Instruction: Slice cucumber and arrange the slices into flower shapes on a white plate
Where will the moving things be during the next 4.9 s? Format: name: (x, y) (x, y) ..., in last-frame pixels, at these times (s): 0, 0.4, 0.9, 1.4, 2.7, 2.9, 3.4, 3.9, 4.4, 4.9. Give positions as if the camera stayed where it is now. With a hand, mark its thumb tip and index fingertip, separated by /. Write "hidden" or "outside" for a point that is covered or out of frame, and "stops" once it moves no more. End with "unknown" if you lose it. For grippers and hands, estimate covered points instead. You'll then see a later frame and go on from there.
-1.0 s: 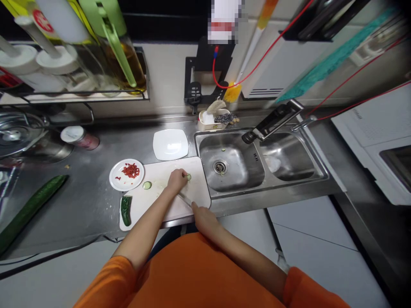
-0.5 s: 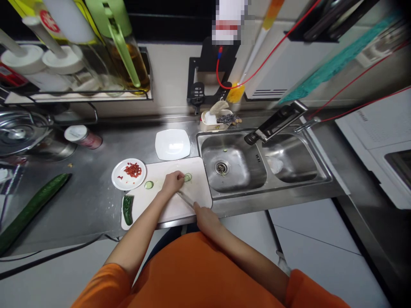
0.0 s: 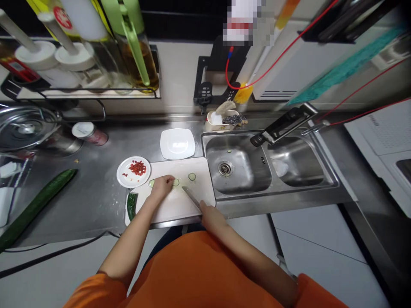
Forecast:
black-handled kitchen knife: (194, 199) (188, 196) (185, 194) (185, 194) (191, 199) stops
thin cucumber slice: (176, 182) (175, 182) (176, 182) (176, 182) (169, 183) (156, 182) (154, 183) stops
left hand: (172, 181)/(174, 181) (173, 185)/(174, 180) (172, 185)/(174, 180) (173, 185)/(174, 180) (164, 184)/(166, 184) (152, 184)/(154, 184) (148, 184)/(149, 183) (186, 178)/(187, 176) (189, 178)/(190, 178) (190, 178)/(191, 177)
right hand: (207, 216)/(201, 208) (200, 210)/(195, 201) (196, 206)/(191, 199) (195, 204)/(190, 199) (206, 214)/(199, 207) stops

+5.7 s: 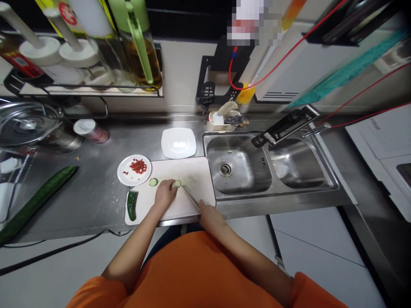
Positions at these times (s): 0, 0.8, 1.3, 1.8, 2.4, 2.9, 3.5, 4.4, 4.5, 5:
black-handled kitchen knife: (193, 198) (185, 195) (184, 193) (189, 199) (191, 200) (190, 200) (204, 181) (204, 174) (204, 179) (204, 179)
thin cucumber slice: (178, 183) (178, 183) (178, 183) (177, 183) (163, 183) (154, 181) stops
left hand: (175, 186)/(175, 182) (175, 186)/(176, 182) (175, 186)/(176, 182) (175, 186)/(175, 182) (161, 183)/(161, 181) (149, 184)/(150, 183) (164, 193)/(165, 189) (164, 191)/(167, 188) (165, 183)/(167, 179) (169, 156)/(167, 156)
right hand: (206, 215)/(200, 205) (198, 209)/(193, 198) (196, 209)/(191, 199) (203, 215)/(197, 207) (206, 217)/(199, 205) (205, 217)/(198, 206) (209, 206)/(205, 189) (205, 189)/(204, 179) (204, 179)/(204, 171) (198, 152)/(197, 150)

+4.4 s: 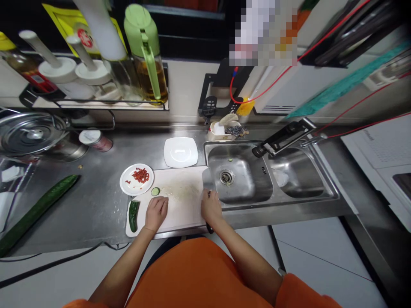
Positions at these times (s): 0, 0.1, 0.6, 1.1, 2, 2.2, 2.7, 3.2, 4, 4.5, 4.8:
square white plate: (180, 152) (180, 152) (181, 152) (184, 162) (183, 188) stops
thin cucumber slice: (155, 191) (155, 191) (155, 191) (155, 191) (155, 191) (155, 191) (155, 191) (156, 191) (174, 193) (180, 191) (183, 184)
left hand: (166, 201)/(168, 198) (167, 192)/(169, 188) (171, 164)/(168, 165) (172, 177)/(167, 180) (172, 203)/(167, 207) (171, 203)/(167, 206) (152, 195)/(152, 192) (153, 194)/(153, 194) (172, 193)/(173, 192) (179, 187)/(177, 189) (182, 183)/(180, 182)
right hand: (207, 199)/(206, 188) (205, 188)/(205, 180) (199, 161)/(198, 159) (203, 173)/(201, 170) (204, 198)/(203, 194) (204, 198)/(203, 196) (205, 199)/(204, 197) (202, 199)/(200, 194) (179, 193)/(178, 193) (184, 192)/(182, 193) (188, 186)/(186, 187)

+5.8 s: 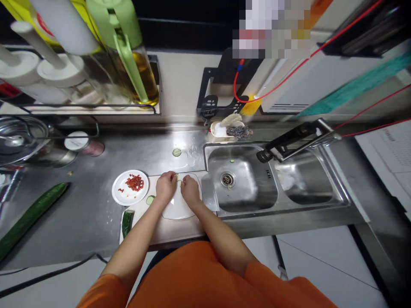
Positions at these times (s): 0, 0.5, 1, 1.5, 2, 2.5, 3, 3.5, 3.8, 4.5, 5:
thin cucumber slice: (150, 200) (150, 200) (150, 200) (150, 200) (150, 200) (150, 200) (151, 199) (151, 199) (162, 201) (174, 198) (178, 189)
left hand: (175, 176)/(175, 175) (176, 182)/(179, 178) (177, 183)/(180, 179) (177, 183)/(181, 179) (166, 185)/(169, 181) (148, 205)/(146, 201) (150, 205)/(149, 199) (147, 203)/(149, 202) (158, 203)/(157, 202) (173, 194)/(177, 200) (176, 190)/(175, 187)
right hand: (185, 182)/(183, 181) (183, 194)/(179, 184) (184, 194)/(180, 184) (184, 194)/(180, 185) (186, 195)/(182, 187) (188, 205)/(185, 196) (186, 207)/(183, 200) (181, 207)/(178, 201) (175, 201)/(171, 197) (176, 201)/(177, 201) (184, 187)/(182, 188)

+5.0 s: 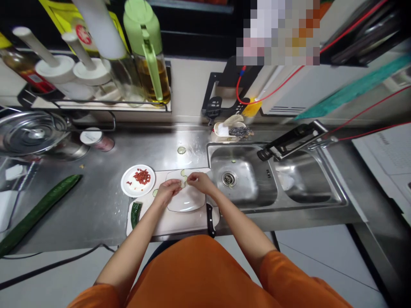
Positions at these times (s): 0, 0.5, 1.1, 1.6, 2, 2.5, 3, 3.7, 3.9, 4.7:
thin cucumber slice: (183, 183) (184, 176) stops
thin cucumber slice: (155, 192) (155, 192) (155, 192) (155, 192) (155, 192) (155, 192) (155, 192) (157, 192) (157, 192) (183, 192)
left hand: (181, 183)/(180, 181) (180, 177)/(179, 175) (180, 177)/(180, 175) (180, 177)/(180, 177) (179, 178)/(180, 176) (180, 177)/(179, 178) (156, 191)/(156, 190) (154, 195)/(154, 192) (154, 195)/(154, 194) (183, 188)/(186, 193)
right hand: (189, 182)/(187, 182) (188, 172)/(187, 174) (189, 171)/(188, 174) (189, 171)/(187, 174) (188, 171)/(187, 173) (190, 171)/(190, 174) (195, 191)/(194, 194) (189, 202)/(189, 205) (188, 202)/(187, 205) (187, 192)/(185, 193)

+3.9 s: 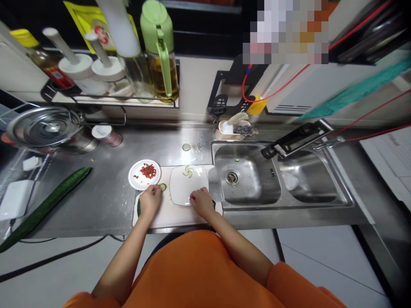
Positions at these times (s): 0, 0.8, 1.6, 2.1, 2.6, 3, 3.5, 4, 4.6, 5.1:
thin cucumber slice: (162, 187) (188, 186) (202, 183) stops
left hand: (160, 188)/(159, 188) (188, 183)/(191, 188) (199, 185)/(198, 185) (198, 184)/(198, 185) (198, 186)/(200, 187) (199, 187)/(200, 186) (199, 187)/(200, 185) (192, 186)/(194, 184) (160, 190)/(160, 187) (160, 189)/(160, 188)
right hand: (192, 197)/(191, 200) (192, 187)/(189, 187) (205, 181)/(204, 180) (205, 179)/(204, 181) (208, 184)/(207, 183) (206, 191)/(204, 182) (208, 191)/(205, 181) (207, 191)/(205, 182) (196, 197)/(194, 190) (191, 198)/(189, 196)

